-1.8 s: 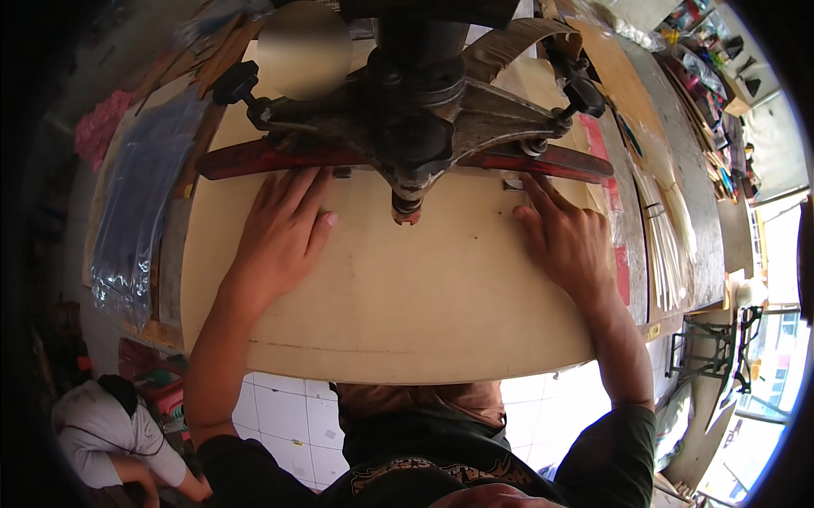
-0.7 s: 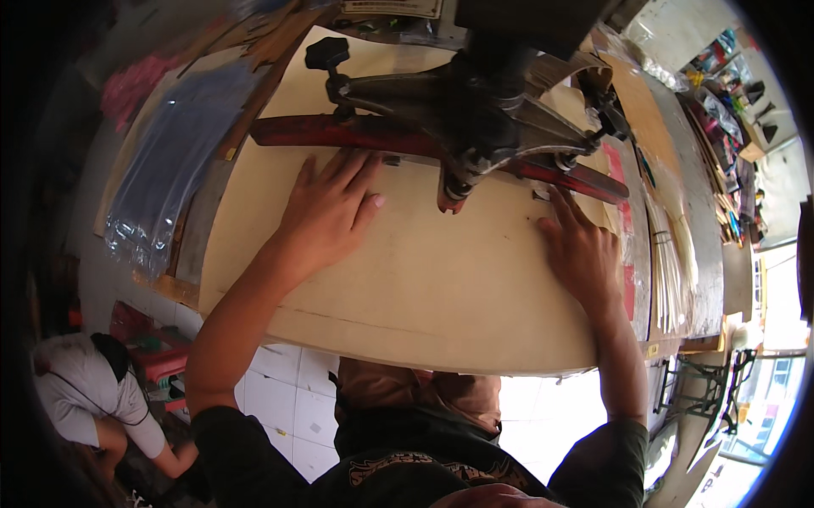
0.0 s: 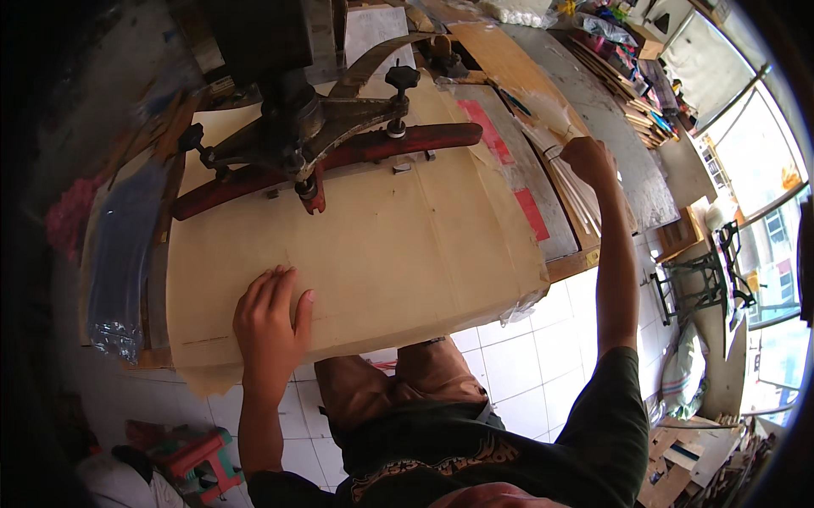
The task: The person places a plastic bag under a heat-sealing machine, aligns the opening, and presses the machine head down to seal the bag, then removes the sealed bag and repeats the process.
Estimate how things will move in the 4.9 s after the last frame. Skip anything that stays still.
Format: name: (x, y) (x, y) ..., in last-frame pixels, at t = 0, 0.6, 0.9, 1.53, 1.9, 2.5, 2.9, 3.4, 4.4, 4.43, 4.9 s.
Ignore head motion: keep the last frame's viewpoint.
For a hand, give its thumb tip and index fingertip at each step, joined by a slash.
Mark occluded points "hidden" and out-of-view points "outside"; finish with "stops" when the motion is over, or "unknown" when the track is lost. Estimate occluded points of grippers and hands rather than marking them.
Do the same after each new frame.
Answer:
clear plastic handle strip: hidden hidden (564, 162) (440, 290) (371, 308) (359, 257) (352, 251) (334, 247) (342, 229) stops
left hand: (305, 297)/(292, 275) (290, 293)/(284, 281) (288, 292)/(283, 280) (381, 328)/(378, 299) (286, 318)/(290, 292) (276, 289)/(276, 271) (273, 291)/(274, 273) (275, 232)/(279, 235) (295, 224)/(293, 219) (293, 224)/(293, 219) (289, 239)/(301, 214)
right hand: (564, 161)/(567, 155) (566, 172)/(568, 162) (572, 170)/(569, 159) (476, 288)/(470, 278) (435, 301)/(426, 293) (456, 215)/(443, 207) (435, 219)/(420, 203) (384, 210)/(384, 207) (384, 194)/(383, 191) stops

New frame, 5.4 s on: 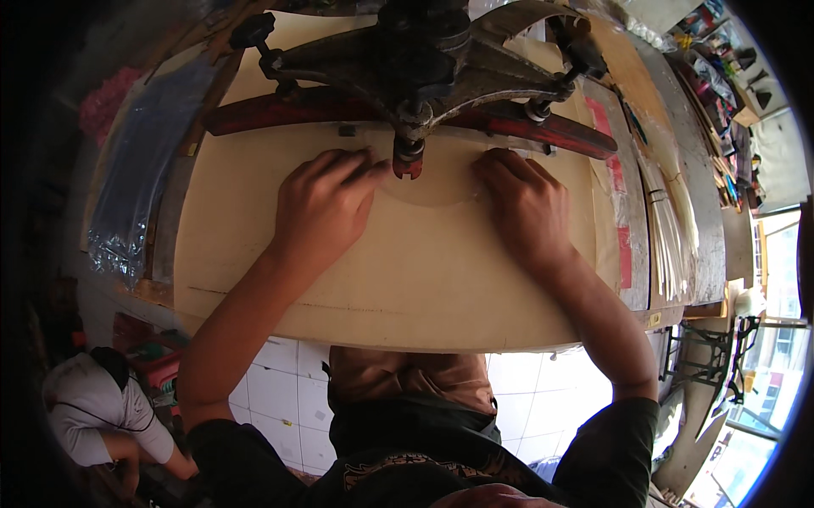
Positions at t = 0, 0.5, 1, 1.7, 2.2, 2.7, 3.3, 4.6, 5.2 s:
clear plastic handle strip: (430, 204) (433, 194) (432, 190) (433, 192) (431, 192) (436, 192) (438, 190) (438, 192) (438, 184)
left hand: (362, 183)/(376, 170) (364, 185)/(377, 166) (357, 188)/(374, 166) (362, 190)/(376, 159) (356, 190)/(379, 154) (360, 188)/(381, 150) (362, 187)/(378, 157) (365, 183)/(381, 138) (359, 184)/(380, 143)
right hand: (496, 182)/(484, 172) (463, 203)/(481, 172) (470, 202)/(487, 169) (478, 197)/(489, 158) stops

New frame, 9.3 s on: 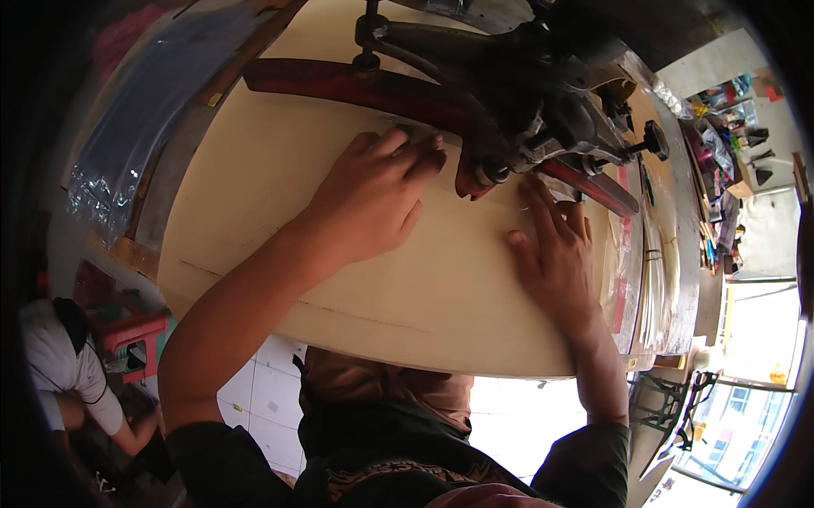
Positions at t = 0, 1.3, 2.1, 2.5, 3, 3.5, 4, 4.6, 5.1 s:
left hand: (411, 191)/(433, 156) (433, 203)/(441, 168) (420, 199)/(437, 166) (369, 249)/(379, 216) (266, 228)/(268, 212) (251, 232)/(256, 222) (253, 236)/(257, 226) stops
right hand: (511, 233)/(530, 188) (521, 234)/(539, 191) (514, 238)/(531, 192) (554, 308)/(568, 280) (581, 326)/(579, 327) stops

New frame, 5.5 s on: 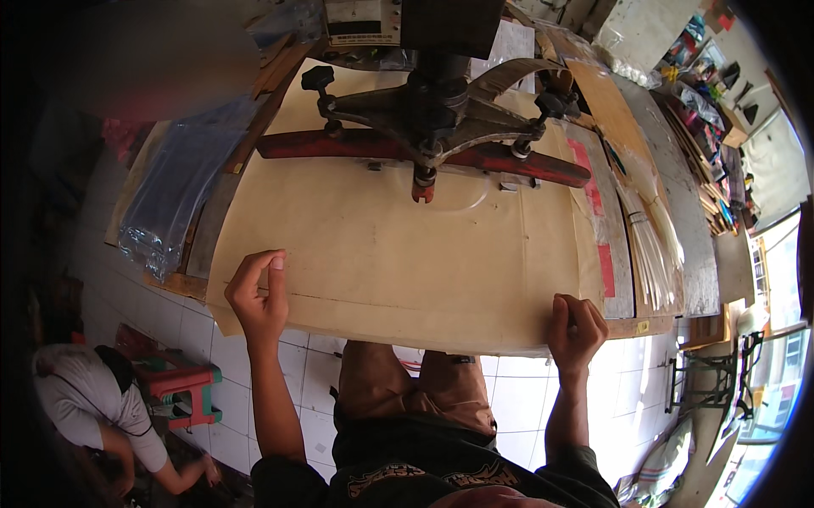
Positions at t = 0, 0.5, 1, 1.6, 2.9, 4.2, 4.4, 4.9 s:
clear plastic handle strip: (454, 211) (454, 211) (454, 211) (454, 211) (448, 198) hidden hidden (484, 192)
clear plastic bag: (448, 174) (448, 174) (448, 174) (448, 174) (451, 163) (515, 382) (579, 352) (471, 335)
left hand: (275, 258)/(278, 256) (276, 258)/(279, 256) (277, 258)/(279, 255) (277, 255)/(278, 253) (391, 165)/(392, 155) (392, 269)/(415, 261) unknown
right hand: (563, 298)/(561, 300) (563, 298)/(561, 299) (563, 296)/(561, 297) (562, 297)/(561, 299) (500, 179)/(499, 167) (643, 283)/(654, 289) (791, 221)/(788, 163) (547, 247)/(548, 221)

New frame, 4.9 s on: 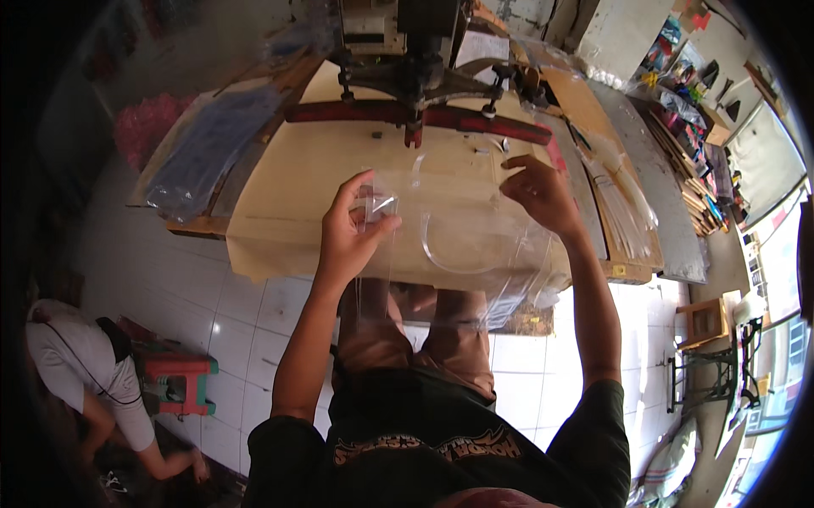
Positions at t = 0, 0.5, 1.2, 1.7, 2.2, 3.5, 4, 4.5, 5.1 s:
clear plastic handle strip: (455, 140) (451, 183) (450, 189) (446, 218) (467, 190) (481, 215) (482, 206) (479, 198) (472, 193)
clear plastic bag: (452, 248) (456, 251) (456, 258) (447, 263) (451, 274) (462, 287) (466, 288) (463, 284) (461, 282)
left hand: (396, 223)/(369, 173) (382, 221)/(371, 205) (347, 239)/(353, 234) (361, 237)/(365, 234) (370, 242)/(374, 243) (393, 271)/(385, 247) (394, 266)/(389, 250) (387, 252)/(383, 239) (380, 243)/(381, 232)
right hand: (512, 187)/(511, 169) (527, 268)/(538, 237) (553, 256)/(544, 251) (558, 255)/(536, 243) (547, 261)/(546, 250) (560, 282)/(560, 270) (561, 283)/(558, 269) (579, 279)/(560, 268) (566, 272)/(557, 262)

